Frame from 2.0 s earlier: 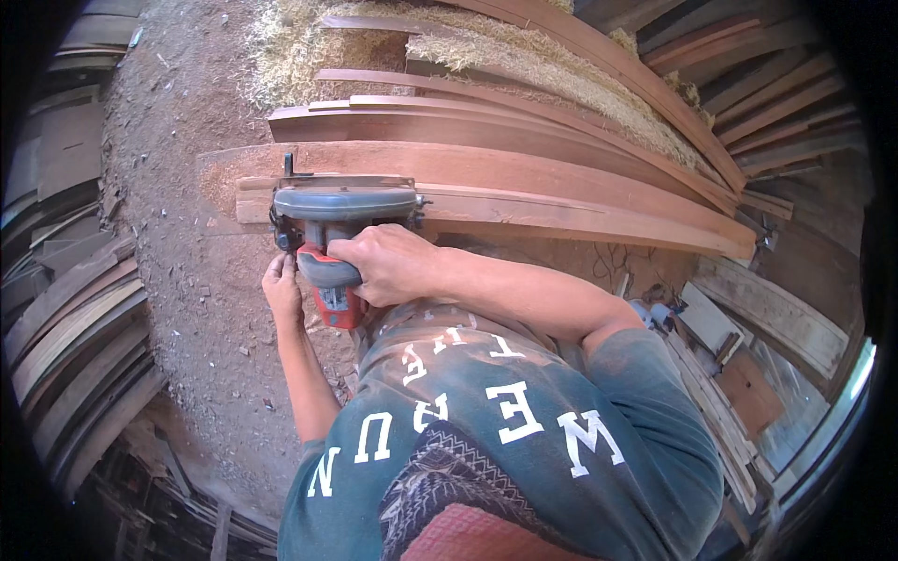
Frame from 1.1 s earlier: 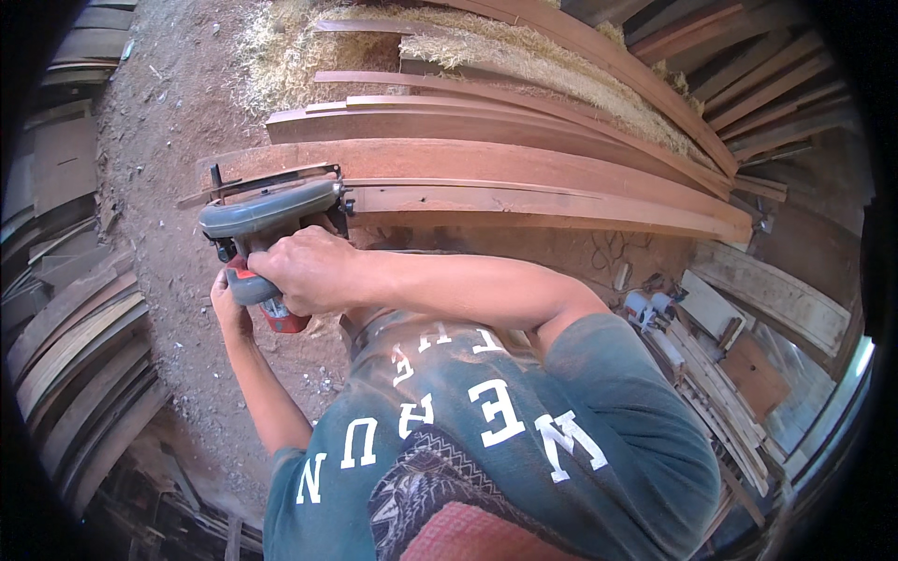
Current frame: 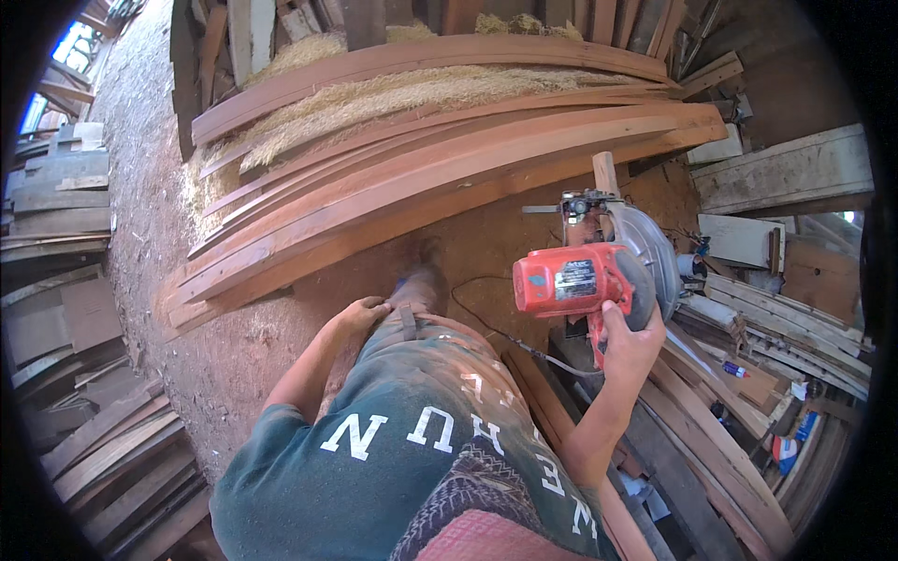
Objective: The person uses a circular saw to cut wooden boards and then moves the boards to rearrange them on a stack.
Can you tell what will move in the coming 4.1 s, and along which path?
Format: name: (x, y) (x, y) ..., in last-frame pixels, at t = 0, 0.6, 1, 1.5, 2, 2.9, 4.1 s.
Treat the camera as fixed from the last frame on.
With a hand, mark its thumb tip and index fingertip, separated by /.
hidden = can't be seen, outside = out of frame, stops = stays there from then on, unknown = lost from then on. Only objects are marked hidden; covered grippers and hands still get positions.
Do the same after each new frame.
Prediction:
red and grey circular saw: (600, 278) (667, 151) (697, 124) (717, 111) (701, 96) (683, 100) (686, 98)
long narrow reddish wooden board: (428, 180) (428, 180) (487, 185) (487, 194) (425, 226) (432, 236) (441, 265)
left hand: (390, 308)/(382, 300) (498, 156)/(488, 149) (550, 168)/(535, 129) (590, 151)/(585, 124) (589, 168)/(584, 143) (628, 163)/(608, 179) (661, 230)/(646, 251)
right hand: (608, 304)/(621, 286) (682, 171)/(685, 152) (709, 137)/(709, 122) (728, 120)/(725, 107) (713, 102)/(706, 91) (690, 99)/(680, 92) (692, 96)/(683, 90)

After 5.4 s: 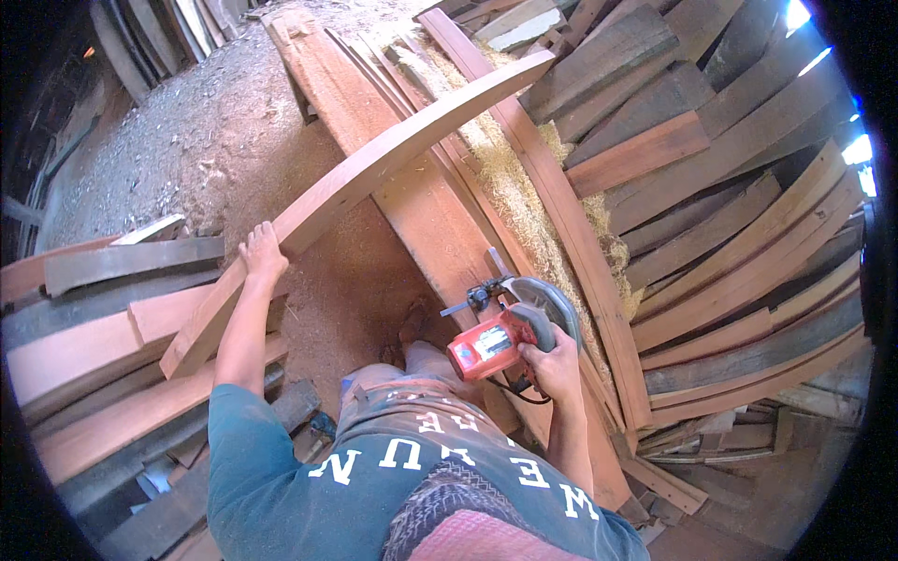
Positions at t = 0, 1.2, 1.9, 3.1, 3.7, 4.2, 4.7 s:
red and grey circular saw: (514, 332) (488, 264) (483, 267) (506, 330) (564, 327) (576, 327) (558, 287)
long narrow reddish wooden board: (376, 161) (357, 205) (363, 191) (427, 210) (422, 202) (412, 212) (410, 187)
left hand: (275, 254)/(266, 225) (258, 254)/(257, 224) (250, 213)/(255, 185) (335, 144)/(373, 112) (430, 194)/(431, 192) (464, 280)/(479, 279) (441, 228)/(455, 228)
right hand: (523, 345)/(526, 325) (503, 285)/(511, 257) (494, 286)/(501, 265) (504, 352)/(531, 340) (565, 348)/(581, 334) (579, 349)/(595, 330) (562, 304)/(573, 289)

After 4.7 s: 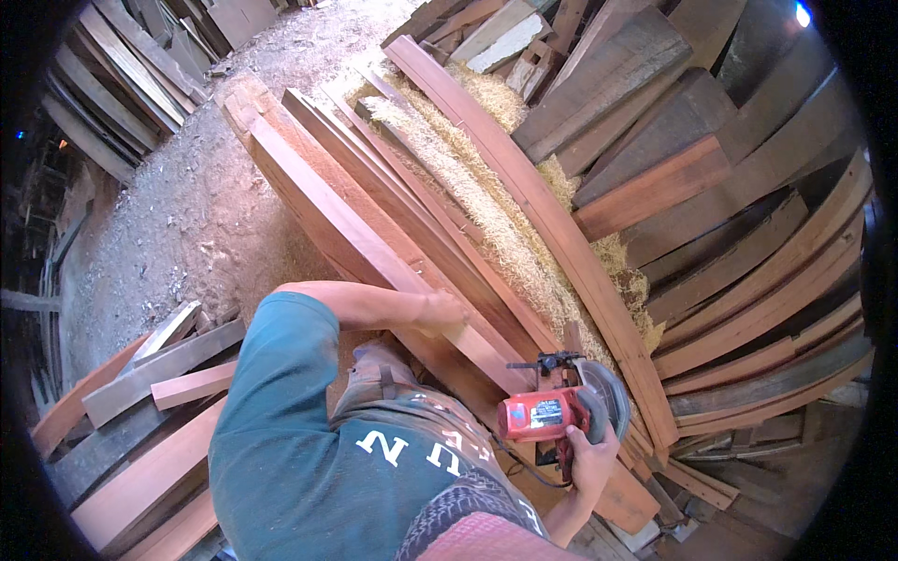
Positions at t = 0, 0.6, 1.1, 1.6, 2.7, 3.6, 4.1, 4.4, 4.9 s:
red and grey circular saw: (568, 408) (537, 366) (466, 344) (456, 349) (444, 334) (448, 331) (446, 332) (448, 335) (440, 331)
long narrow reddish wooden board: (397, 272) (413, 302) (438, 321) stops
left hand: (438, 327)/(453, 320) (407, 291)/(433, 269) (399, 327)/(406, 329) (381, 346)/(387, 345) (376, 331)/(378, 325) (376, 326)/(378, 323) (364, 321)/(368, 322) (363, 324)/(363, 328) (372, 320)/(373, 319)
right hand: (572, 430)/(586, 405) (542, 391)/(556, 375) (460, 391)/(469, 358) (422, 394)/(427, 372) (410, 367)/(416, 357) (420, 370)/(423, 356) (424, 376)/(428, 361) (426, 385)/(433, 366) (433, 382)/(435, 354)

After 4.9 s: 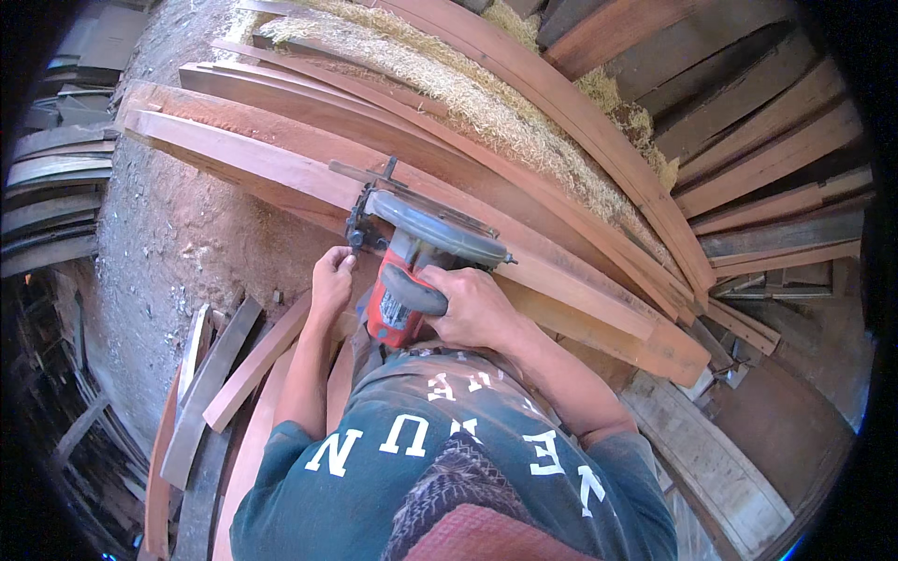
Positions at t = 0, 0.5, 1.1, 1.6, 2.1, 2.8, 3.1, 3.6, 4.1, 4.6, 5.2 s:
red and grey circular saw: (417, 252) (398, 250) (367, 236) (339, 228) (319, 224) (279, 206) (264, 200) (243, 190) (225, 179) (209, 170) (195, 165)
left hand: (351, 257)/(352, 255) (334, 248)/(337, 244) (304, 236)/(309, 231) (294, 231)/(297, 226) (289, 229)/(292, 223) (265, 215)/(268, 210) (258, 210)/(261, 205) (241, 202)/(246, 198) (229, 195)/(234, 191) (222, 191)/(226, 188) (208, 188)/(213, 185)
right hand: (430, 314)/(420, 282) (405, 301)/(400, 276) (366, 288)/(365, 266) (343, 277)/(338, 251) (328, 274)/(322, 245) (289, 251)/(282, 225) (277, 240)/(271, 218) (252, 228)/(248, 206) (231, 212)/(230, 194) (215, 206)/(212, 186) (198, 198)/(198, 182)

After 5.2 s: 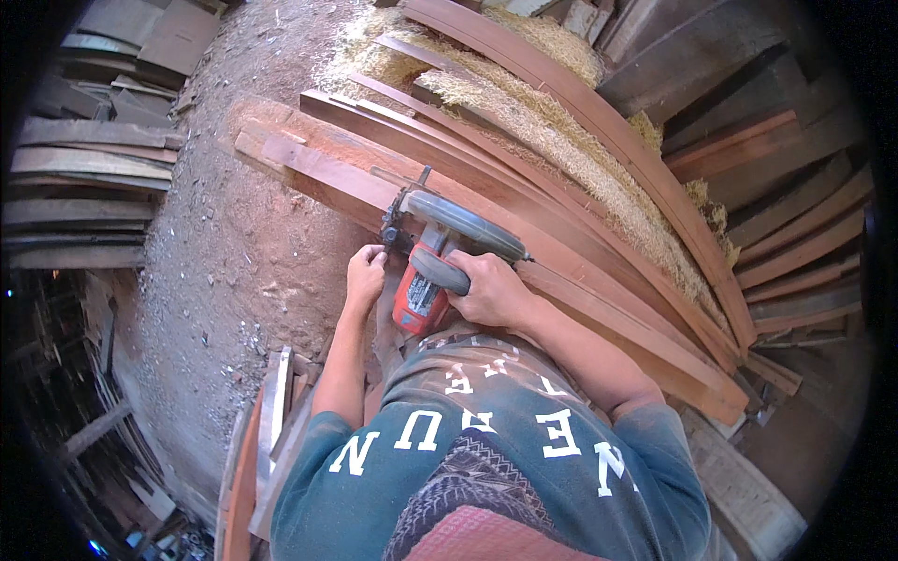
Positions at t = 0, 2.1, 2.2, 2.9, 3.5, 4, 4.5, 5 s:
red and grey circular saw: (441, 250) (352, 215) (349, 214) (320, 206) (298, 199) (283, 192) (275, 189) (264, 185)
left hand: (382, 253)/(383, 249) (321, 230)/(326, 228) (319, 230)/(324, 228) (301, 225)/(305, 221) (285, 218)/(290, 217) (275, 215)/(280, 211) (262, 210)/(268, 208) (256, 205)/(261, 203)
right hand: (450, 290)/(448, 271) (360, 260)/(357, 240) (357, 259)/(354, 240) (325, 249)/(324, 233) (301, 240)/(302, 225) (284, 231)/(284, 218) (274, 235)/(272, 217) (259, 227)/(261, 211)

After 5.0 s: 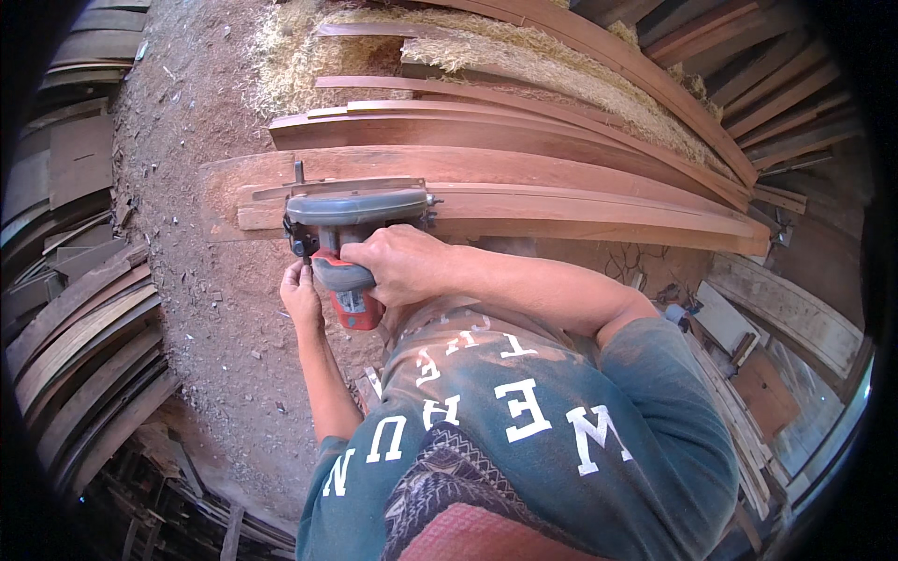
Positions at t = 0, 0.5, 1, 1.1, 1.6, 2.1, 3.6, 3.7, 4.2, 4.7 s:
red and grey circular saw: (351, 243) (327, 241) (282, 241) (274, 240) (377, 238) (692, 292) (722, 289) (720, 288) (721, 283) (727, 263)
long narrow reddish wooden board: (491, 202) (491, 202) (491, 202) (491, 202) (491, 202) (647, 231) (671, 199) (674, 208) (659, 173) (653, 115)
left hand: (307, 264)/(307, 258) (290, 265)/(294, 260) (261, 265)/(262, 260) (250, 264)/(252, 257) (246, 259)/(244, 250) (550, 212)/(545, 191) (610, 198)/(607, 184) (614, 219)/(609, 199) (597, 178)/(596, 164) (594, 105)/(592, 100)
right hand: (374, 288)/(365, 271) (348, 287)/(339, 268) (293, 282)/(285, 266) (278, 283)/(272, 268) (391, 294)/(379, 262) (687, 313)/(693, 300) (725, 302)/(727, 301) (723, 303)/(726, 301) (725, 297)/(727, 294) (731, 275)/(731, 273)

